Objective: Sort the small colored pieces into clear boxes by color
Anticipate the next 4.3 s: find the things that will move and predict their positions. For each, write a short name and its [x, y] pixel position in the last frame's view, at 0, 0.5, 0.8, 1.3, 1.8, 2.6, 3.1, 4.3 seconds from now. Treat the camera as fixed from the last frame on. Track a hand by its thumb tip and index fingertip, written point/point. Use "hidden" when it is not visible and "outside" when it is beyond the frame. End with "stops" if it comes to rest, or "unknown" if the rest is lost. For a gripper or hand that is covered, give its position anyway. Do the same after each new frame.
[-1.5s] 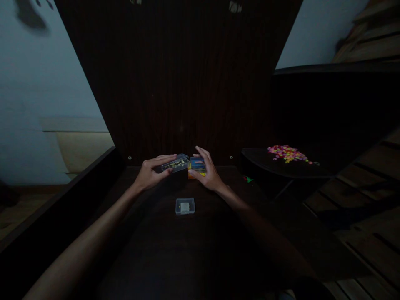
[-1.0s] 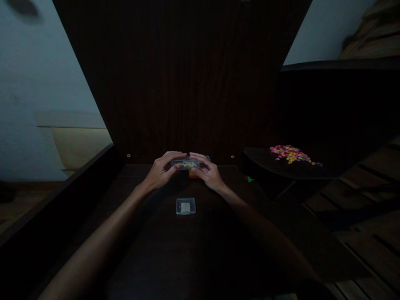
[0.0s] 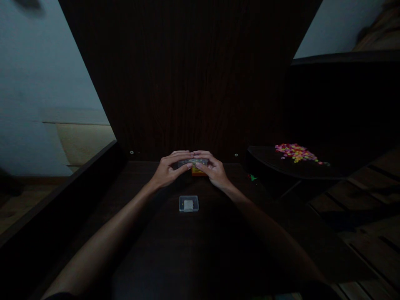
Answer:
clear box with yellowish pieces: [192, 163] [192, 164] [193, 164] [193, 165] [200, 156] [206, 154] stops
left hand: [192, 167]/[195, 158] [192, 167]/[196, 159] [192, 169]/[196, 159] [193, 172]/[196, 160] [197, 165]/[197, 149] [205, 160]/[203, 147] [201, 162]/[203, 152] [183, 176]/[184, 170]
right hand: [198, 166]/[195, 160] [198, 166]/[195, 161] [198, 166]/[195, 162] [199, 167]/[195, 163] [204, 163]/[203, 153] [211, 160]/[210, 150] [210, 159]/[208, 150] [189, 214]/[182, 197]

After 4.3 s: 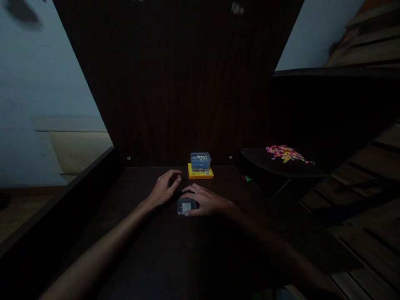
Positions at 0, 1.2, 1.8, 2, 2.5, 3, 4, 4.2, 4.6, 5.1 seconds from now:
clear box with yellowish pieces: [200, 159] [200, 159] [200, 159] [200, 159] [200, 159] [200, 159] [201, 159] [204, 159] [212, 159] [216, 159]
small clear box with white label: [188, 207] [201, 154] [201, 154] [202, 154] [201, 154] [201, 154] [201, 155] [204, 154] [213, 154] [217, 154]
clear box with blue contents: [201, 167] [201, 167] [201, 167] [201, 167] [201, 167] [201, 167] [201, 166] [203, 166] [212, 166] [216, 166]
flat yellow box: [201, 173] [201, 173] [201, 173] [201, 173] [201, 173] [201, 173] [201, 173] [203, 173] [211, 173] [215, 172]
left hand: [181, 179]/[182, 174] [173, 194]/[176, 193] stops
right hand: [187, 217]/[180, 200] [200, 159]/[194, 151] [204, 163]/[202, 147] [205, 163]/[202, 149] [204, 161]/[202, 151] [204, 158]/[202, 151] [195, 183]/[185, 179] [198, 183]/[188, 180] [202, 182]/[197, 179] [204, 183]/[202, 178]

